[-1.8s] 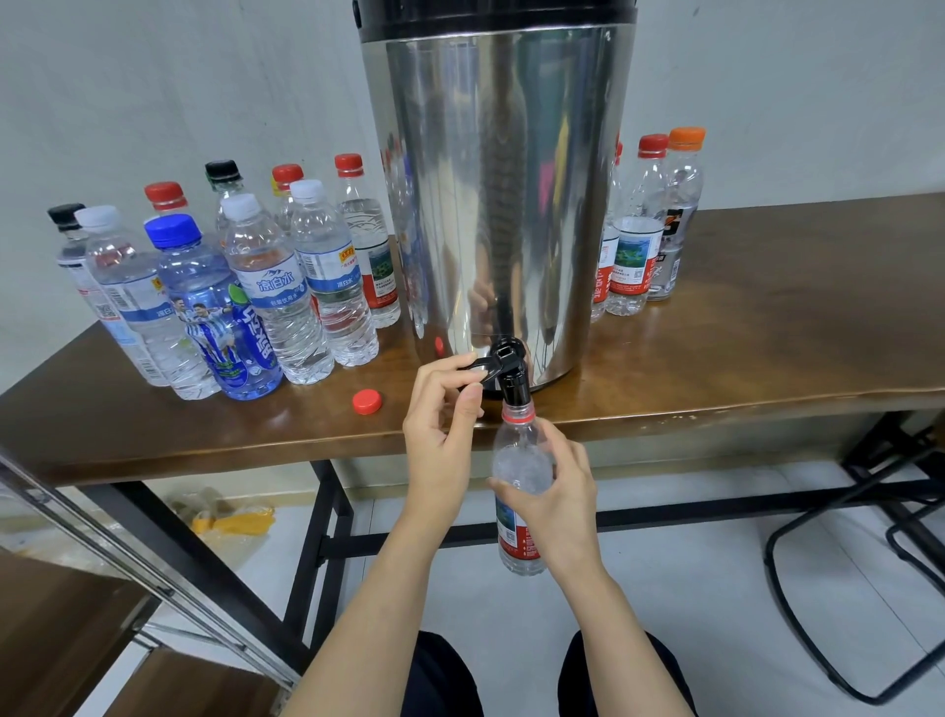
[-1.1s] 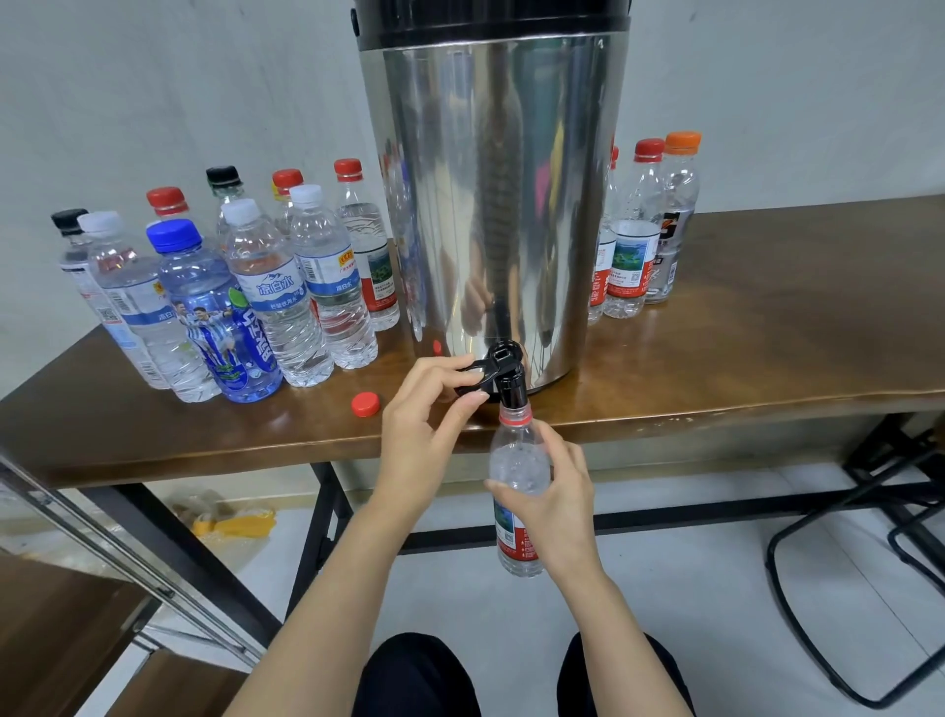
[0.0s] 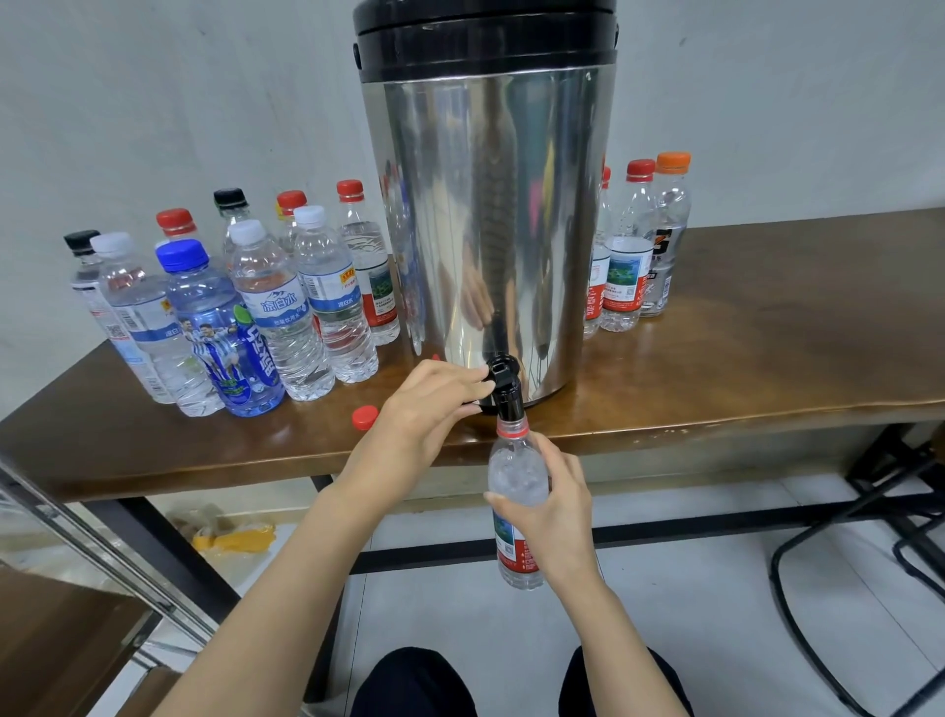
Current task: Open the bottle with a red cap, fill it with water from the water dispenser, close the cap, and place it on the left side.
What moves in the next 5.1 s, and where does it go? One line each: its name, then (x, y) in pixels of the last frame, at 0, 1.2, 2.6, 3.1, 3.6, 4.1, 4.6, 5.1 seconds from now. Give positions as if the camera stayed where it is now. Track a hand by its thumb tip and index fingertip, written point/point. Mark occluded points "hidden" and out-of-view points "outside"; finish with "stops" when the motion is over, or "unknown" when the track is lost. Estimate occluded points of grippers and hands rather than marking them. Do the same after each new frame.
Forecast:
clear water bottle with red and white label: (518, 503) (519, 504) (339, 375) (329, 355) (327, 352) (331, 354) (256, 367) (105, 361)
red bottle cap: (365, 417) (365, 417) (284, 248) (283, 246) (280, 243) (287, 248) (198, 265) (23, 265)
black dispenser tap lever: (487, 390) (496, 351) stops
left hand: (475, 408)/(486, 379) (338, 377)/(338, 375) (309, 266)/(306, 235) (288, 244)/(301, 213) (299, 233)/(280, 209) (309, 353)/(293, 327) (308, 401)/(223, 356) (167, 386)/(54, 370)
right hand: (485, 495)/(523, 432) (486, 497)/(521, 436) (291, 367)/(322, 282) (282, 344)/(322, 269) (284, 345)/(321, 272) (357, 349)/(360, 309) (360, 377)/(362, 346) (341, 383)/(365, 334)

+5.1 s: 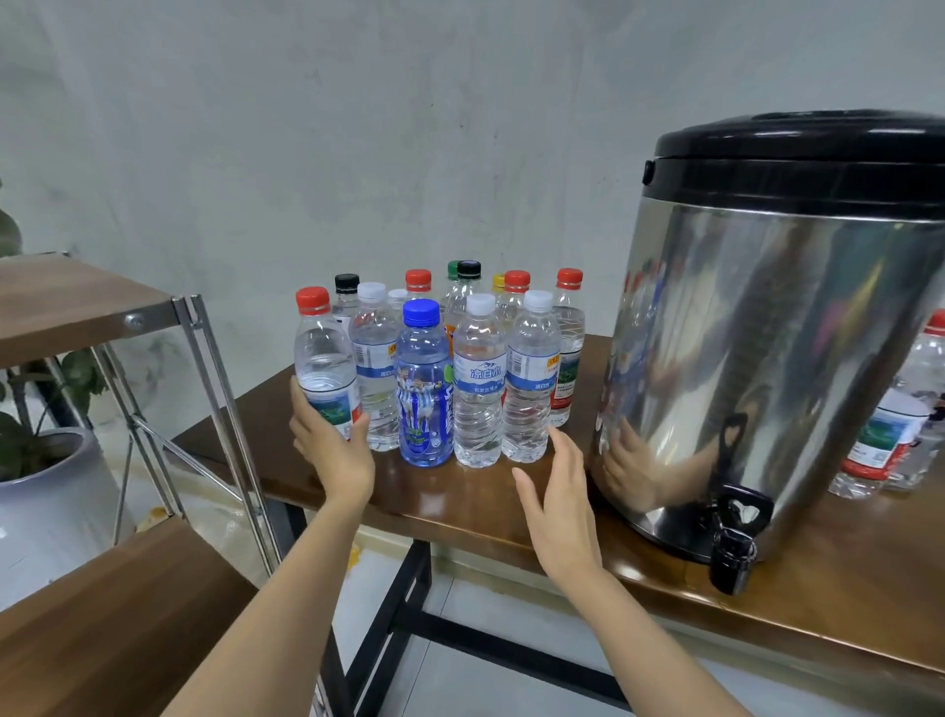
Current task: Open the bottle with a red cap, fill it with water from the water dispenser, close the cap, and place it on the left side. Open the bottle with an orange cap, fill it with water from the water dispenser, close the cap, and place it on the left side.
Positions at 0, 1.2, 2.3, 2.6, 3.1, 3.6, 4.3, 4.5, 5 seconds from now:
clear Gatorade bottle: (927, 436) (927, 436) (927, 436) (927, 436) (927, 436) (927, 436) outside outside outside
left hand: (364, 419)/(294, 382) (430, 420)/(314, 376) (774, 636)/(765, 616) (857, 626)/(860, 613) (912, 546)/(900, 517) (905, 529)/(876, 512) (905, 530)/(870, 514) (906, 530)/(871, 515) outside/(930, 467)
right hand: (519, 466)/(552, 421) (436, 429)/(552, 392) (780, 655)/(771, 624) (906, 634)/(902, 604) outside outside outside outside outside

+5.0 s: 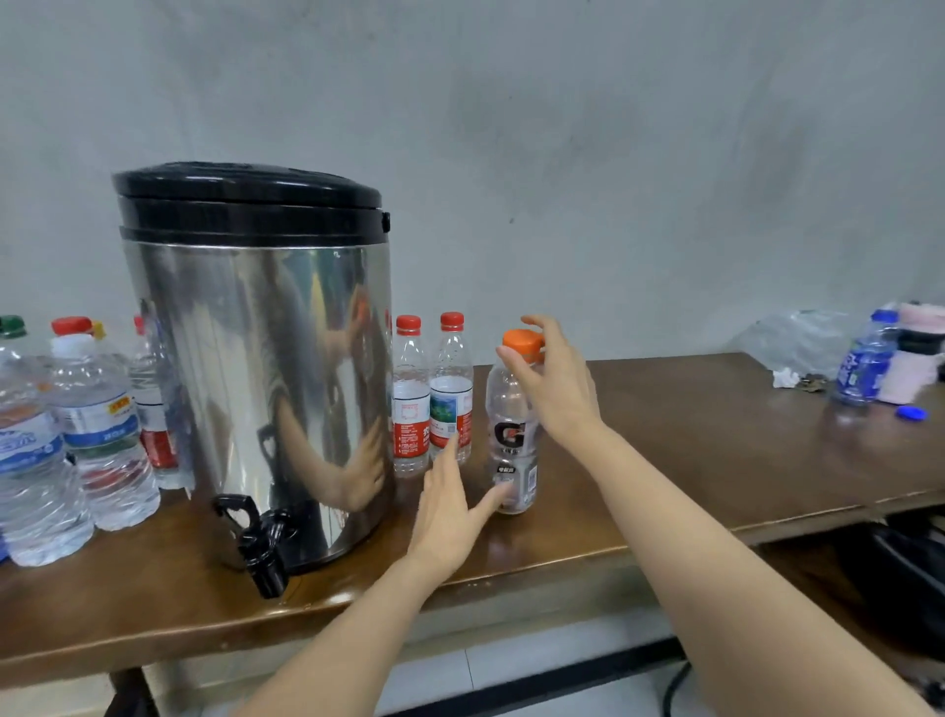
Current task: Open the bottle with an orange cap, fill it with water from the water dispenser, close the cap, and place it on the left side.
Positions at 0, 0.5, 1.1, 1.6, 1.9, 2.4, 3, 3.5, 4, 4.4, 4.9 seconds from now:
clear Gatorade bottle: (514, 432) (416, 597) (336, 709) outside outside (284, 692) (281, 685) (280, 683) (277, 685) (271, 709) (272, 704)
orange bottle cap: (523, 344) (447, 444) (359, 508) (410, 547) (400, 548) (401, 544) (404, 546) (382, 565) (345, 598) stops
left hand: (514, 478)/(455, 427) (477, 586)/(403, 492) (388, 706)/(339, 598) outside/(271, 661) (322, 704)/(254, 635) (325, 680)/(256, 600) (325, 654)/(253, 597) (324, 652)/(250, 596) (325, 652)/(254, 597) (323, 674)/(251, 615) (317, 678)/(243, 612)
right hand: (500, 344)/(521, 318) (398, 440)/(442, 447) (359, 525)/(344, 490) (401, 560)/(406, 514) (390, 554)/(396, 516) (399, 542)/(406, 513) (395, 544)/(406, 510) (202, 522)/(238, 515) (218, 571)/(234, 557) (209, 592)/(234, 569) (207, 525)/(206, 510)

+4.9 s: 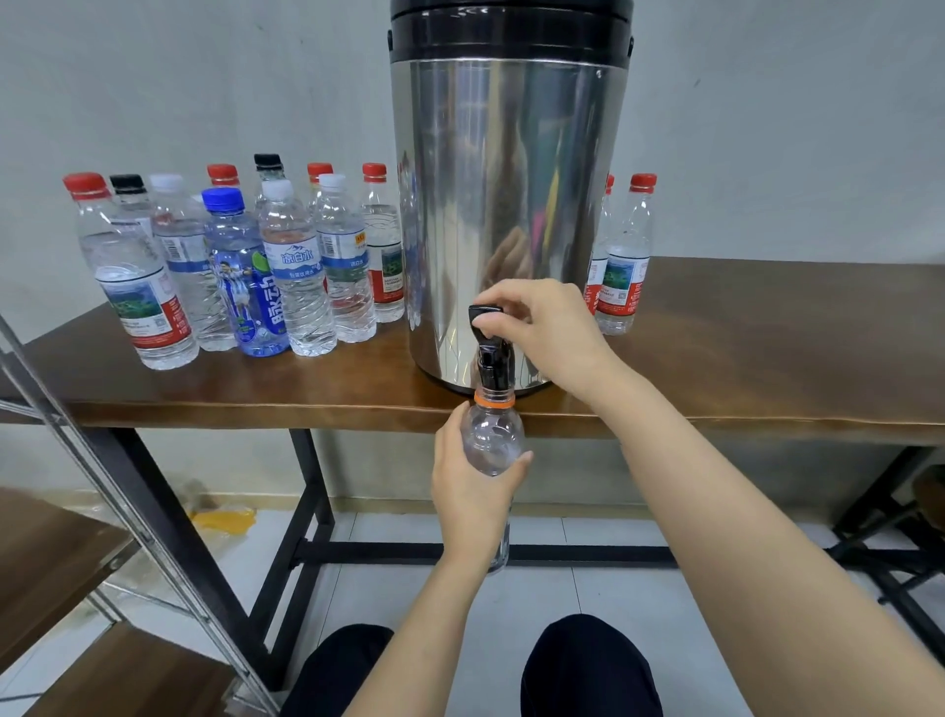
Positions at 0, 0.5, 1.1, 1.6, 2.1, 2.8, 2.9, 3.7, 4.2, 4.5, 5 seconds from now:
black dispenser tap lever: (487, 321) (491, 328) (501, 373) (521, 365) stops
right hand: (473, 316)/(468, 307) (494, 321)/(479, 313) (464, 385)/(497, 376) (503, 367)/(508, 354) (514, 366)/(511, 365) stops

